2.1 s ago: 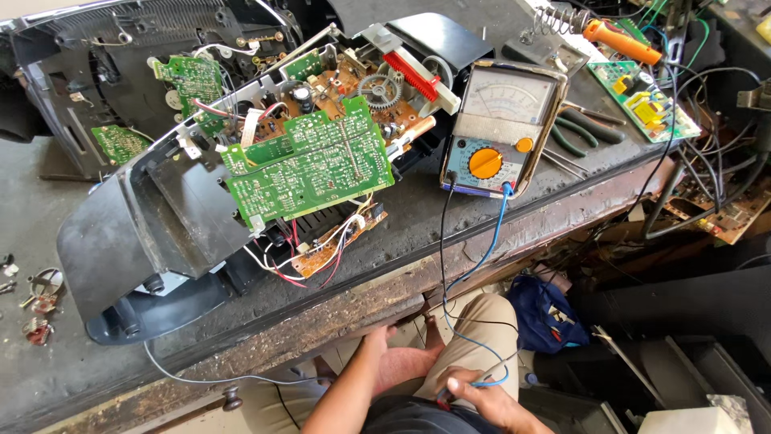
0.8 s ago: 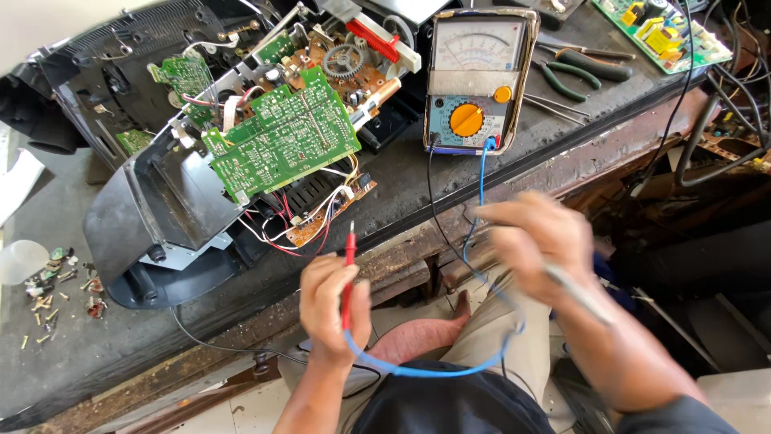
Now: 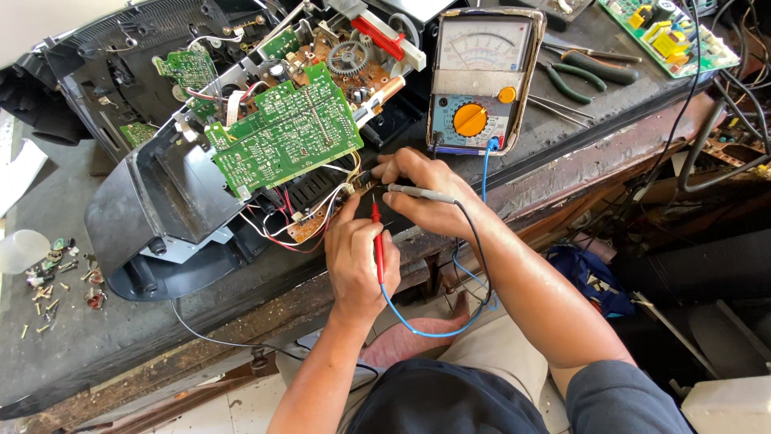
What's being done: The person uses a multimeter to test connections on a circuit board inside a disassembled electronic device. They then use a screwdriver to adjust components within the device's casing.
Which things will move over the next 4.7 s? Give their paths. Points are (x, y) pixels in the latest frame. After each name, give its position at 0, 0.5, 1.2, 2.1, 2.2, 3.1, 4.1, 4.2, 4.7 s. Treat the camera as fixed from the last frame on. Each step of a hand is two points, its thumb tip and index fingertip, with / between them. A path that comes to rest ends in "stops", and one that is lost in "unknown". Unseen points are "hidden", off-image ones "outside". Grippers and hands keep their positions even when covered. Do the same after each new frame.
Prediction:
left hand: (384, 230)/(382, 227) (380, 223)/(378, 220) (377, 221)/(377, 218) (379, 218)/(381, 220) (379, 218)/(379, 220) (376, 219)/(376, 221) (371, 221)/(372, 223) stops

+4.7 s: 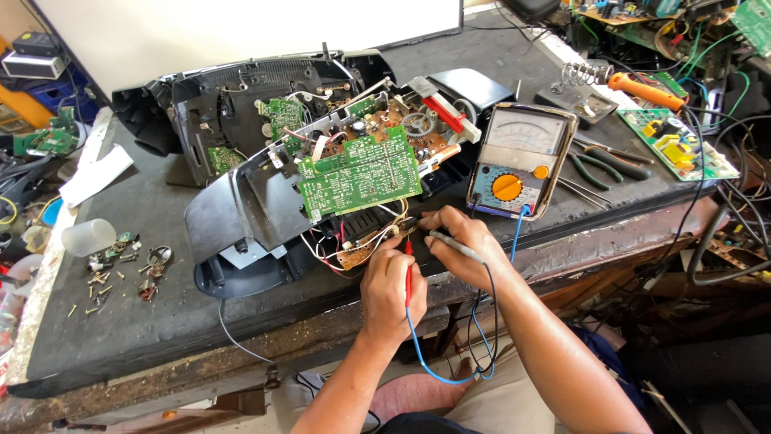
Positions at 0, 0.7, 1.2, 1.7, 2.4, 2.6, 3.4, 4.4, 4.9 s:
red test probe with blue lead: (408, 272) (451, 348) (532, 378) (522, 405) outside outside stops
grey test probe with black lead: (455, 246) (477, 361) (539, 394) hidden hidden hidden hidden hidden hidden
left hand: (414, 262)/(413, 261) (439, 341)/(442, 312) (393, 404)/(386, 395) (392, 405)/(394, 390) (409, 338)/(406, 348) (388, 355)/(386, 358) (327, 389)/(317, 381) (350, 308)/(342, 298) (366, 288)/(349, 272)
right hand: (424, 241)/(426, 224) (447, 328)/(442, 312) (528, 398)/(540, 391) outside/(527, 422) (427, 418)/(424, 413) (446, 417)/(445, 414) (432, 396)/(432, 394) (386, 362)/(390, 350) (362, 401)/(362, 390)

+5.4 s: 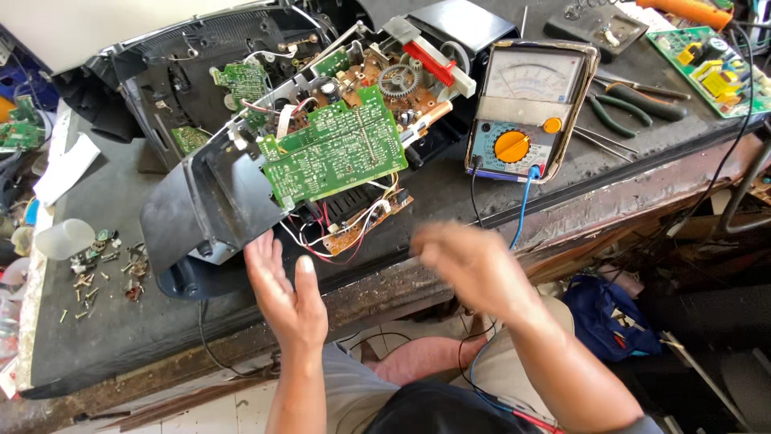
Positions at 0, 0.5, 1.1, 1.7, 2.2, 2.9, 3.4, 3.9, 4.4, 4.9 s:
small narrow brown circuit board with wires: (367, 222) (370, 218) (361, 199) (362, 214) (372, 213) (375, 206) (375, 204) (377, 211) (380, 211) (383, 202)
left hand: (304, 258)/(256, 234) (342, 261)/(309, 234) (333, 225)/(314, 227) (333, 244)/(310, 235) (351, 241)/(331, 237) (350, 243)/(328, 229) (328, 244)/(283, 233) (303, 237)/(269, 228) (311, 237)/(280, 220) (320, 246)/(286, 222)
right hand: (423, 256)/(414, 244) (409, 216)/(410, 180) (395, 198)/(413, 172) (404, 199)/(417, 174) (405, 207)/(413, 182) (406, 197)/(419, 177) (407, 200)/(419, 180) (408, 199)/(422, 179) (413, 194)/(424, 175) (414, 191)/(429, 176)

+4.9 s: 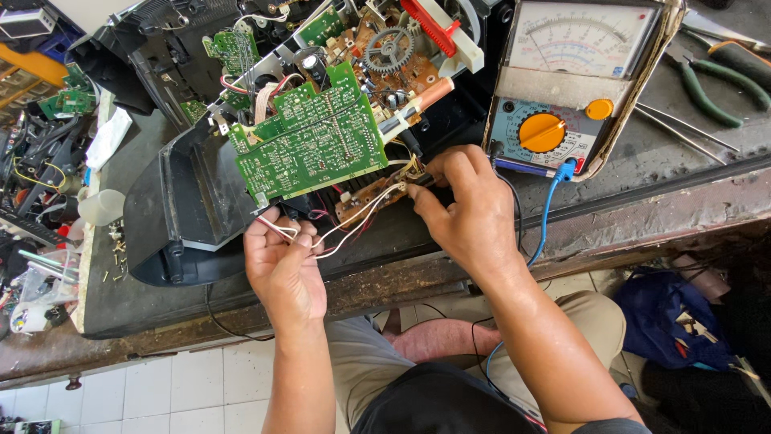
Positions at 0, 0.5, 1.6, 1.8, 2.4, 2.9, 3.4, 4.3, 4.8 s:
small narrow brown circuit board with wires: (377, 197) (365, 181) (363, 182) (366, 188) (366, 187) (341, 194) (334, 184) (348, 186) (351, 188)
black boombox casing half with green circuit board: (289, 147) (289, 147) (289, 147) (289, 147) (299, 147) (290, 135) (289, 115) (282, 135) (283, 140)
analog multimeter with orange dial: (573, 87) (573, 87) (573, 87) (573, 87) (573, 87) (575, 94) (566, 94) (548, 92) (548, 92)
left hand: (310, 239)/(276, 211) (313, 254)/(276, 215) (351, 273)/(315, 218) (352, 271)/(313, 221) (141, 286)/(118, 247) (67, 229)/(87, 198) (78, 193)/(117, 198) (97, 256)/(109, 226) (105, 272)/(114, 234)
right hand: (414, 185)/(430, 170) (400, 180)/(426, 170) (400, 176)/(425, 166) (402, 180)/(421, 166) (412, 153)/(430, 146) (403, 161)/(403, 158) (389, 194)/(395, 164) (398, 192)/(401, 172) (402, 192)/(401, 177)

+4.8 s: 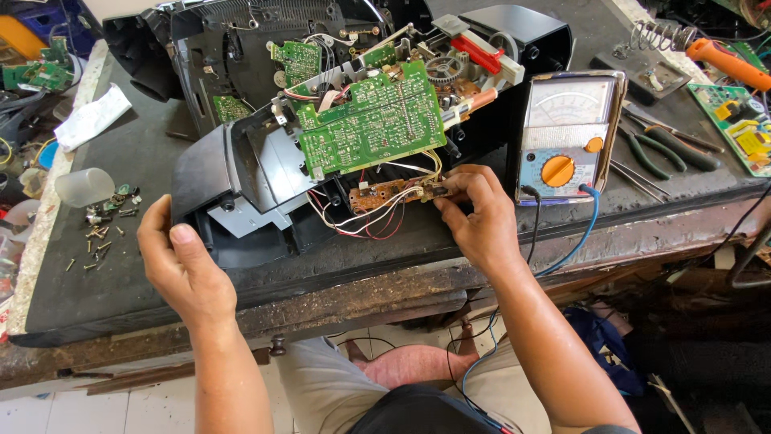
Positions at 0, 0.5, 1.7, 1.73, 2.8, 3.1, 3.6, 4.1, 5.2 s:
small narrow brown circuit board with wires: (396, 193) (398, 192) (423, 186) (423, 185) (405, 189) (402, 180) (402, 178) (387, 175) (377, 169)
black boombox casing half with green circuit board: (353, 140) (359, 144) (359, 144) (359, 144) (359, 144) (359, 144) (356, 143) (358, 129) (343, 121)
analog multimeter with orange dial: (566, 136) (566, 136) (566, 136) (566, 136) (566, 136) (566, 136) (566, 136) (593, 171) (578, 176)
left hand: (176, 231)/(168, 201) (213, 269)/(169, 252) (416, 227)/(415, 201) (417, 226)/(416, 201) (396, 242)/(358, 227) (382, 225)/(337, 210) (364, 210)/(326, 197) (331, 200)/(304, 190) (316, 170)/(287, 183)
right hand: (440, 201)/(446, 186) (438, 198)/(450, 179) (452, 187)/(472, 178) (452, 187)/(472, 178) (445, 177)/(450, 173) (440, 161)/(452, 161) (435, 155)/(449, 159) (434, 150)/(449, 158) (417, 190)/(422, 188)

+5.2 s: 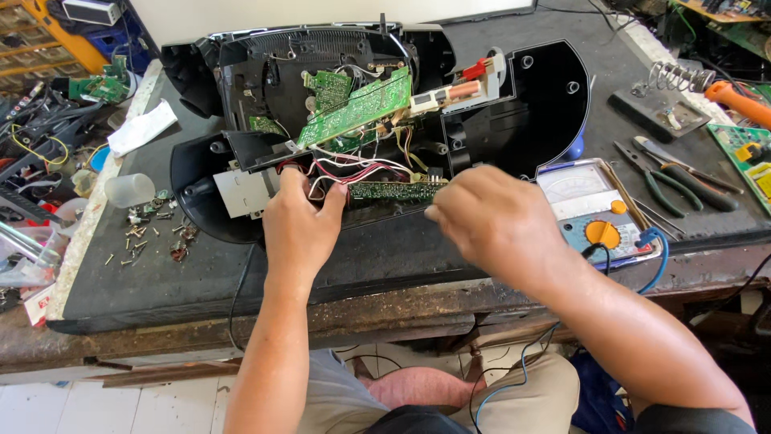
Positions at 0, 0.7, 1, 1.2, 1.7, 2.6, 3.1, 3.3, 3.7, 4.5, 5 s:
small narrow brown circuit board with wires: (395, 190) (357, 181) (356, 185) (353, 187) (352, 194) (351, 192) (353, 193) (353, 194) hidden hidden (353, 204)
left hand: (339, 187)/(311, 197) (340, 206)/(318, 202) (348, 207)/(318, 200) (345, 205)/(317, 201) (346, 210)/(314, 199) (334, 218)/(321, 203) stops
right hand: (431, 213)/(436, 210) (382, 176)/(369, 172) (385, 186)/(368, 174) (382, 180)/(368, 172) (381, 201)/(362, 178) (374, 177)/(359, 177) (377, 181)/(363, 178) (376, 179)/(365, 176) (371, 188)/(361, 191) (364, 191)/(359, 195) (373, 186)/(378, 197)

